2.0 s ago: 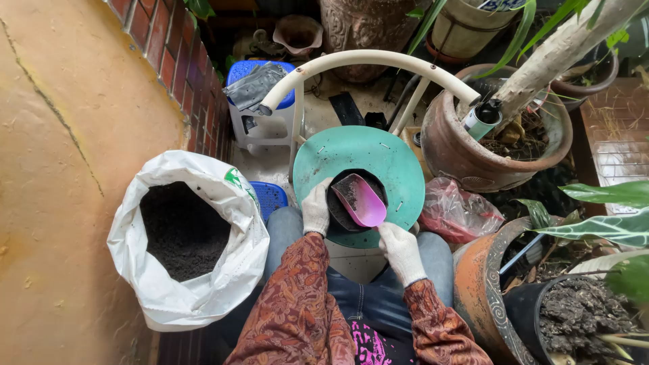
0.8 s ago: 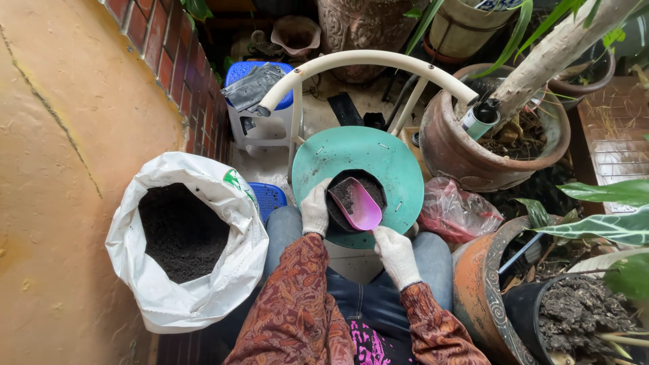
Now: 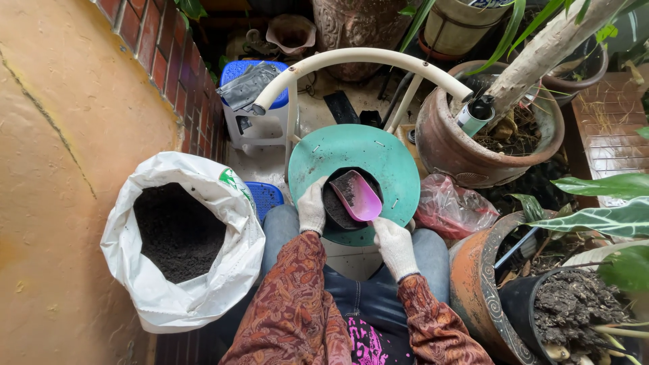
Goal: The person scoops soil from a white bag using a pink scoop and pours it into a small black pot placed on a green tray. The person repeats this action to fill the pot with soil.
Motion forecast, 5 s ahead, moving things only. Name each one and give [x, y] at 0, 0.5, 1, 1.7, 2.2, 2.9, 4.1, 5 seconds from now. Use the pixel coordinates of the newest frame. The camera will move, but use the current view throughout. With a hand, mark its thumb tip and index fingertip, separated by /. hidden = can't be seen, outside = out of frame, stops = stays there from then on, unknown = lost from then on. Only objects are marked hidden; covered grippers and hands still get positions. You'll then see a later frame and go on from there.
pink plastic scoop: [358, 198] [357, 198] [363, 196] [355, 202] [356, 201] [359, 194] [353, 202] [268, 187]
left hand: [317, 182]/[326, 179] [317, 182]/[327, 178] [317, 183]/[326, 178] [317, 183]/[327, 179] [317, 184]/[328, 178] [317, 182]/[326, 178] [315, 184]/[326, 178] [230, 219]/[222, 201]
right hand: [377, 217]/[372, 223] [376, 219]/[371, 224] [381, 218]/[375, 224] [374, 226]/[368, 234] [375, 223]/[371, 233] [376, 211]/[371, 216] [367, 234]/[367, 226] [298, 196]/[303, 190]

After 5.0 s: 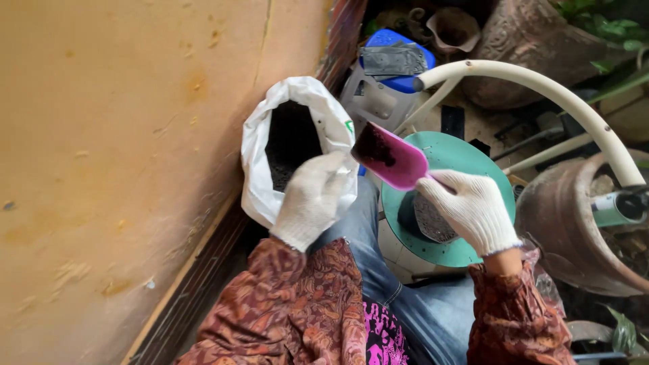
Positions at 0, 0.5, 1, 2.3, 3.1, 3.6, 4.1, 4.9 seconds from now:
pink plastic scoop: [392, 159] [325, 155] [282, 157] [263, 145] [282, 167] [279, 172] [287, 164] [269, 163]
left hand: [354, 172]/[352, 155] [284, 178]/[258, 153] [244, 154]/[217, 136] [245, 156]/[233, 135] [242, 158]/[232, 138] [241, 158]/[232, 137] [243, 161]/[235, 142] [244, 162]/[238, 142]
right hand: [419, 177]/[421, 175] [340, 160]/[346, 156] [292, 158]/[295, 143] [266, 121]/[275, 149] [299, 141]/[315, 164] [296, 163]/[299, 174] [311, 121]/[319, 158] [286, 134]/[287, 163]

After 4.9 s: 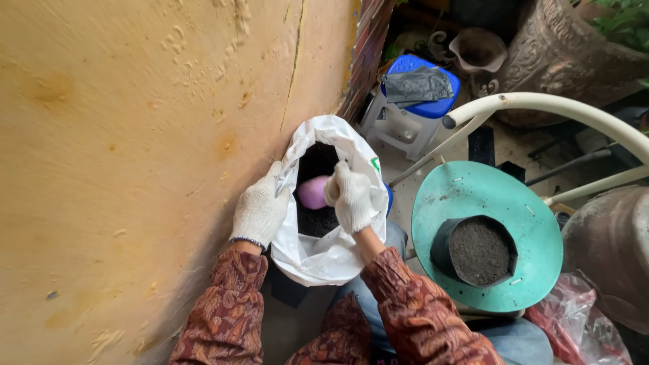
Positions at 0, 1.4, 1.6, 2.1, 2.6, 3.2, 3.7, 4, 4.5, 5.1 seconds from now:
pink plastic scoop: [315, 193] [337, 200] [322, 199] [323, 196] [332, 208] [341, 209] [334, 197] [334, 205] [340, 213] [433, 243]
left hand: [288, 187]/[282, 163] [286, 190]/[278, 165] [289, 189]/[281, 164] [289, 188]/[281, 164] [284, 190]/[277, 167] [275, 185]/[272, 164] [279, 184]/[276, 161] [280, 186]/[278, 164] [289, 189]/[278, 166] [408, 225]/[410, 206]
right hand: [337, 162]/[334, 195] [349, 192]/[363, 215] [328, 203]/[338, 223] [331, 215]/[333, 227] [350, 225]/[350, 240] [351, 217]/[363, 241] [353, 214]/[358, 232] [355, 218]/[360, 240] [363, 228]/[368, 247] [452, 276]/[446, 287]

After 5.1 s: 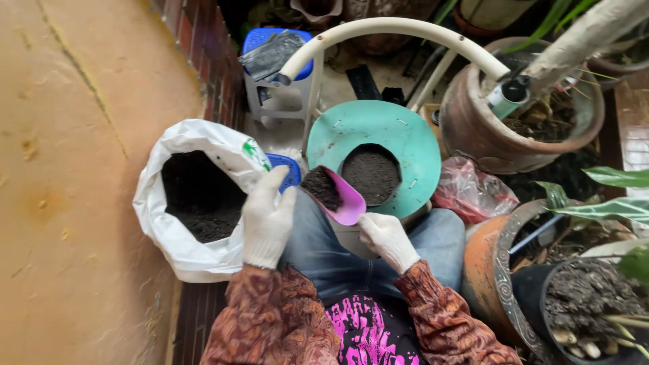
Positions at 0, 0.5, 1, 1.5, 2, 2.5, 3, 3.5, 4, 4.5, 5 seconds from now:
pink plastic scoop: [336, 197] [383, 209] [395, 206] [403, 201] [390, 196] [384, 199] [393, 195] [394, 194] [397, 193] [394, 192] [391, 185]
left hand: [292, 189]/[287, 171] [363, 164]/[360, 155] [366, 156]/[365, 152] [350, 157]/[357, 153] [342, 160]/[355, 156] stops
right hand: [360, 219]/[359, 230] [400, 230]/[399, 249] [410, 228]/[409, 245] [416, 222]/[420, 243] [401, 238]/[402, 230] [400, 240]/[398, 227] [405, 240]/[406, 232] [409, 238]/[411, 230] [411, 234]/[413, 227] [405, 234]/[409, 229] [399, 231]/[404, 226]

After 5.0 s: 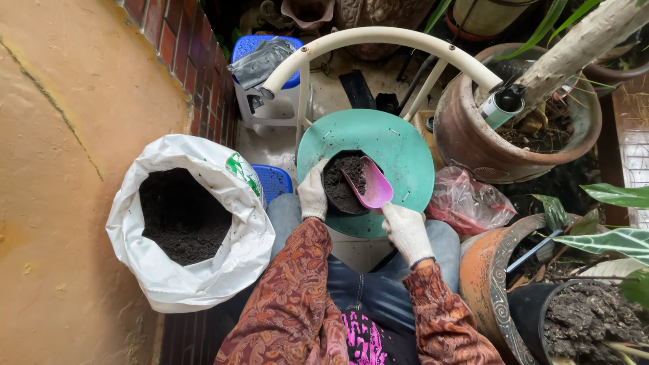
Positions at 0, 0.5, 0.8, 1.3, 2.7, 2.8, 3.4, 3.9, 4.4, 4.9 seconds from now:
pink plastic scoop: [369, 185] [365, 192] [376, 194] [386, 196] [369, 196] [371, 198] [376, 197] [369, 186] [377, 188] [366, 187]
right hand: [384, 230]/[386, 225] [386, 232]/[383, 224] [393, 235]/[391, 225] [400, 244]/[399, 232] [394, 247]/[389, 236] [395, 244]/[389, 230] [390, 241]/[395, 237] [382, 207]/[381, 218] [395, 200]/[391, 215] [386, 199]/[382, 215]

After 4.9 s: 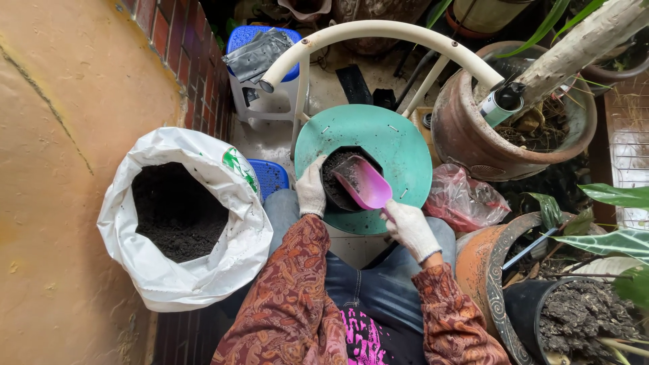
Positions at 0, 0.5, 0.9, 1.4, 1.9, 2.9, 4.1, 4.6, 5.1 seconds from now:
right hand: [385, 197]/[381, 214] [379, 214]/[382, 214] [377, 203]/[381, 214] [375, 190]/[375, 208] [375, 191]/[371, 209] [374, 206]/[367, 202] [374, 204]/[365, 206] [380, 210]/[373, 210] [380, 211]/[375, 209]

